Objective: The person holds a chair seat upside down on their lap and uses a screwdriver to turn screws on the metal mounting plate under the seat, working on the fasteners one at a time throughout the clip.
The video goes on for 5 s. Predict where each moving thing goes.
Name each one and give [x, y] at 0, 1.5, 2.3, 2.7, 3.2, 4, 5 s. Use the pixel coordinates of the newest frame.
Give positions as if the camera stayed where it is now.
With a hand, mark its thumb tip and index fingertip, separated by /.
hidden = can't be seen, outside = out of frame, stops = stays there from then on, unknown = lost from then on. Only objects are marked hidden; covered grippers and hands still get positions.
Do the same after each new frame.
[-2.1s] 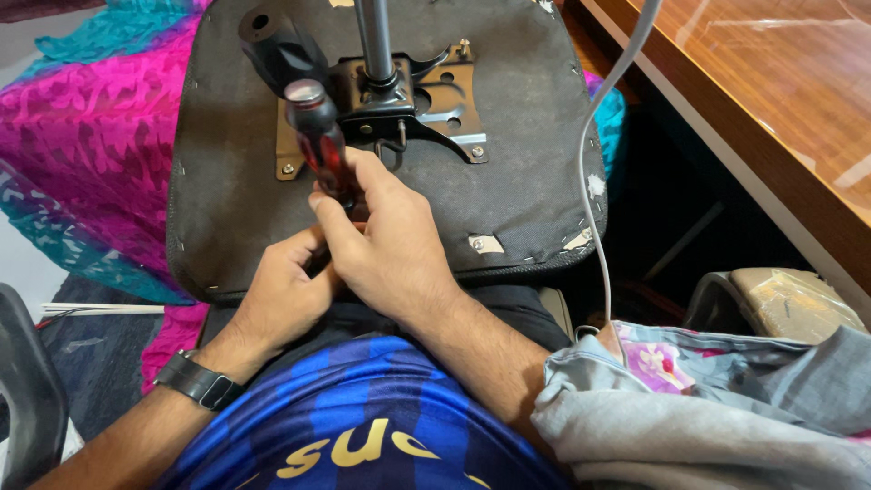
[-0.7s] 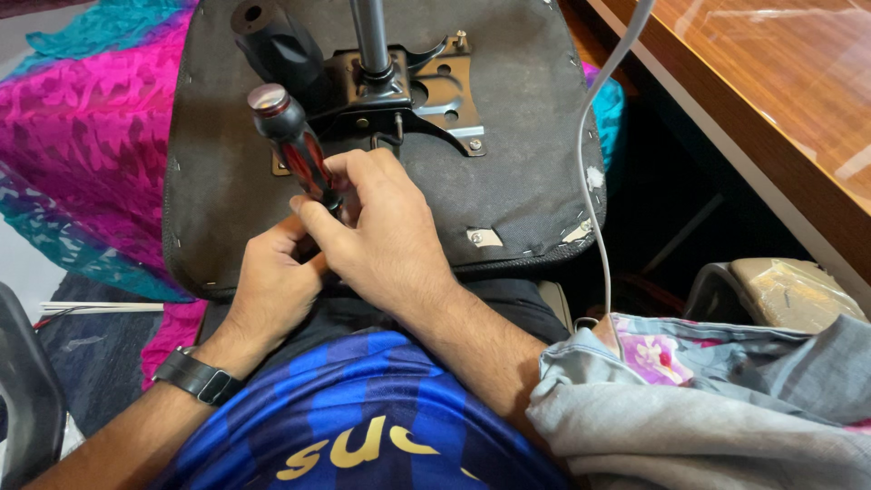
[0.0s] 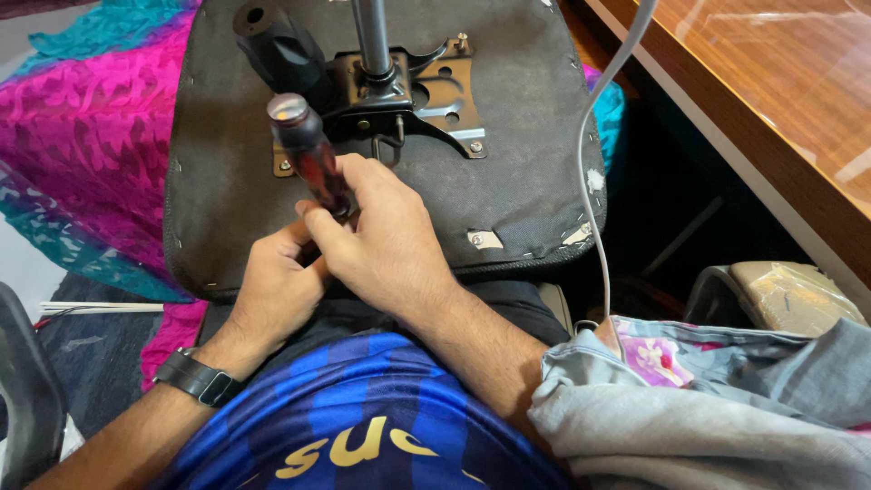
red and black screwdriver: [318, 169] [295, 166] [299, 174] [300, 180] [300, 174] [306, 179] [307, 172]
right hand: [308, 209]/[322, 178] [316, 217]/[316, 182] [304, 218]/[330, 194] [301, 218]/[310, 194] [304, 216]/[312, 186] [307, 221]/[314, 199] [308, 215]/[313, 195]

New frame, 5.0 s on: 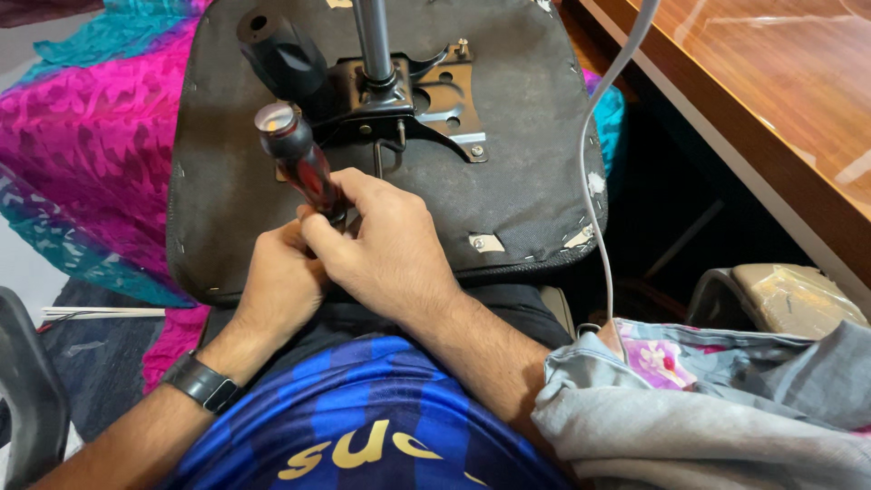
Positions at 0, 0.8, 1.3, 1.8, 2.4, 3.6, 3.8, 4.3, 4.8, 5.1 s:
red and black screwdriver: [309, 174] [305, 172] [315, 168] [317, 174] [329, 176] [345, 186] [323, 170] [329, 156] [308, 172] [343, 183]
left hand: [348, 250]/[347, 241] [349, 256]/[352, 233] [357, 250]/[355, 228] [361, 253]/[367, 236] [344, 255]/[354, 243] [332, 243]/[334, 235] [321, 250]/[337, 248] [339, 248]/[361, 242] [335, 250]/[363, 231] [342, 249]/[361, 247]
right hand: [310, 217]/[315, 197] [309, 213]/[312, 196] [311, 208]/[322, 193] [314, 215]/[348, 188] [325, 214]/[332, 201] [320, 207]/[338, 192] [318, 215]/[324, 185] [328, 209]/[331, 178] [306, 219]/[316, 192] [309, 205]/[346, 192]

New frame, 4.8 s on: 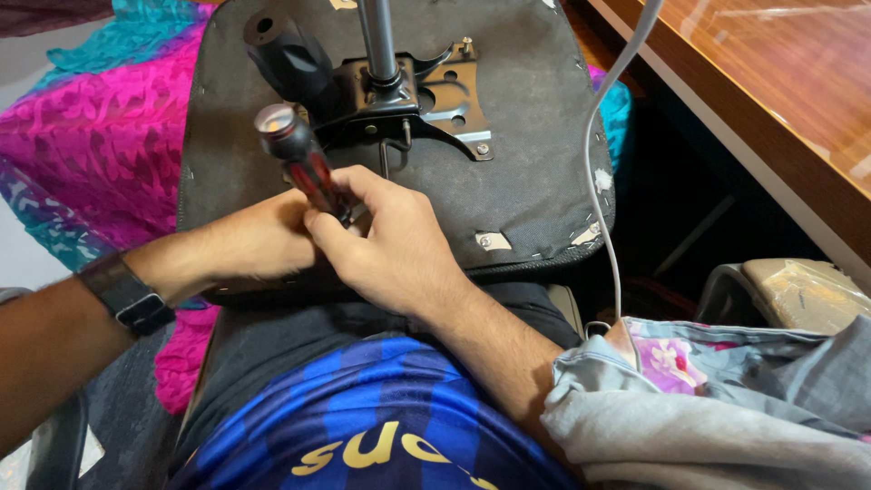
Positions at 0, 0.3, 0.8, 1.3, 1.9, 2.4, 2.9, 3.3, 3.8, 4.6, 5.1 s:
red and black screwdriver: [309, 173] [344, 184] [333, 172] [314, 172] [333, 168] [338, 165] [350, 171] [333, 168] [331, 170] [334, 179] [336, 175]
left hand: [339, 251]/[366, 231] [346, 250]/[365, 247] [347, 250]/[367, 239] [342, 255]/[364, 242] [348, 256]/[351, 260] [332, 238]/[349, 239] [343, 166]/[338, 114] [304, 150]/[324, 104] [294, 147]/[309, 106] [318, 156]/[315, 109] [302, 158]/[307, 120]
right hand: [308, 220]/[318, 193] [310, 206]/[348, 192] [306, 205]/[331, 185] [311, 218]/[318, 190] [316, 206]/[360, 189] [326, 206]/[371, 185] [319, 194]/[338, 173] [316, 201]/[329, 175] [314, 200]/[323, 175] [310, 203]/[329, 181] [312, 203]/[333, 183]

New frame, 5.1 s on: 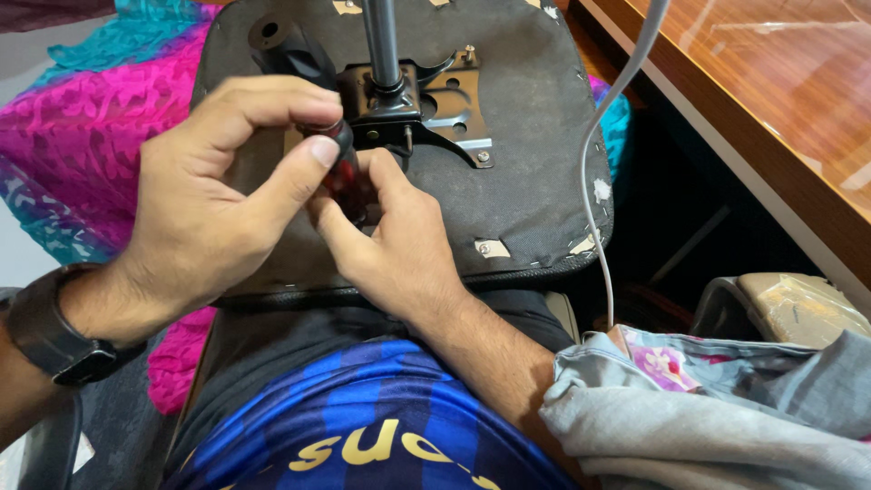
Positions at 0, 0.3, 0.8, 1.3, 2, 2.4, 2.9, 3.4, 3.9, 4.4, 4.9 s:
red and black screwdriver: [343, 174] [342, 181] [349, 176] [339, 194] [353, 184] [339, 183] [349, 202] [329, 173] [321, 175] [312, 164] [354, 195]
left hand: [310, 156]/[317, 119] [335, 154]/[325, 111] [318, 169]/[319, 78] [319, 184]/[347, 131] [329, 166]/[350, 98] [317, 162]/[343, 102] [338, 198]/[354, 134] [315, 164]/[318, 85] [302, 152]/[327, 105] [325, 151]/[320, 116] [328, 193]/[346, 131]
right hand: [317, 201]/[338, 181] [315, 197]/[331, 183] [322, 203]/[337, 186] [313, 211]/[326, 194] [322, 200]/[338, 187] [313, 203]/[326, 182] [320, 213]/[336, 185] [314, 206]/[348, 188] [315, 209]/[327, 166] [313, 201]/[342, 185] [318, 210]/[356, 207]

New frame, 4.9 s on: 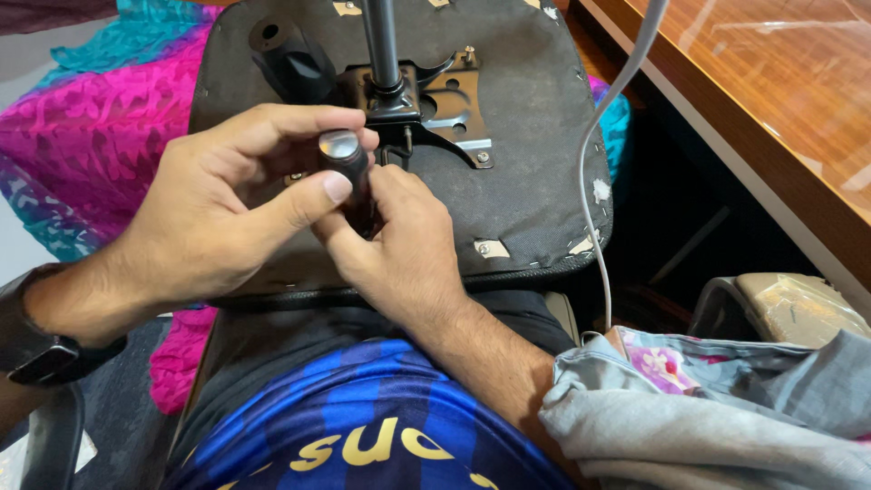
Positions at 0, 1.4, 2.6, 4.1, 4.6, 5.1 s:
red and black screwdriver: [352, 195] [293, 186] [328, 171] [334, 162] [328, 156] [325, 163]
left hand: [326, 193]/[345, 131] [323, 144]/[313, 137] [304, 162]/[325, 100] [315, 167]/[336, 115] [311, 169]/[330, 117] [321, 184]/[339, 140]
right hand: [317, 210]/[355, 207] [295, 220]/[304, 178] [311, 203]/[323, 169] [317, 195]/[342, 168] [320, 193]/[339, 161] [314, 199]/[343, 171]

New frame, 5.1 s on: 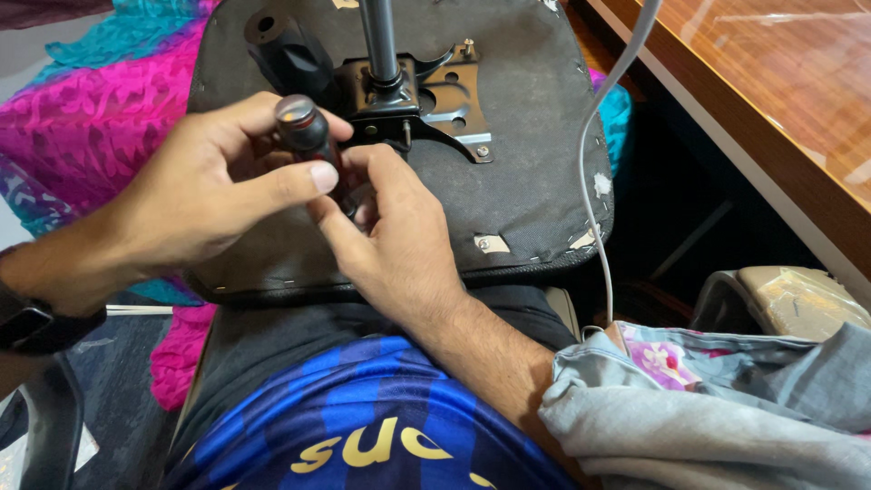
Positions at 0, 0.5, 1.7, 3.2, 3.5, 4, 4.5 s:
left hand: [318, 181]/[336, 137] [324, 177]/[309, 134] [323, 165]/[294, 130] [317, 155]/[328, 125] [309, 152]/[327, 117] [299, 142]/[311, 89] [315, 158]/[313, 125]

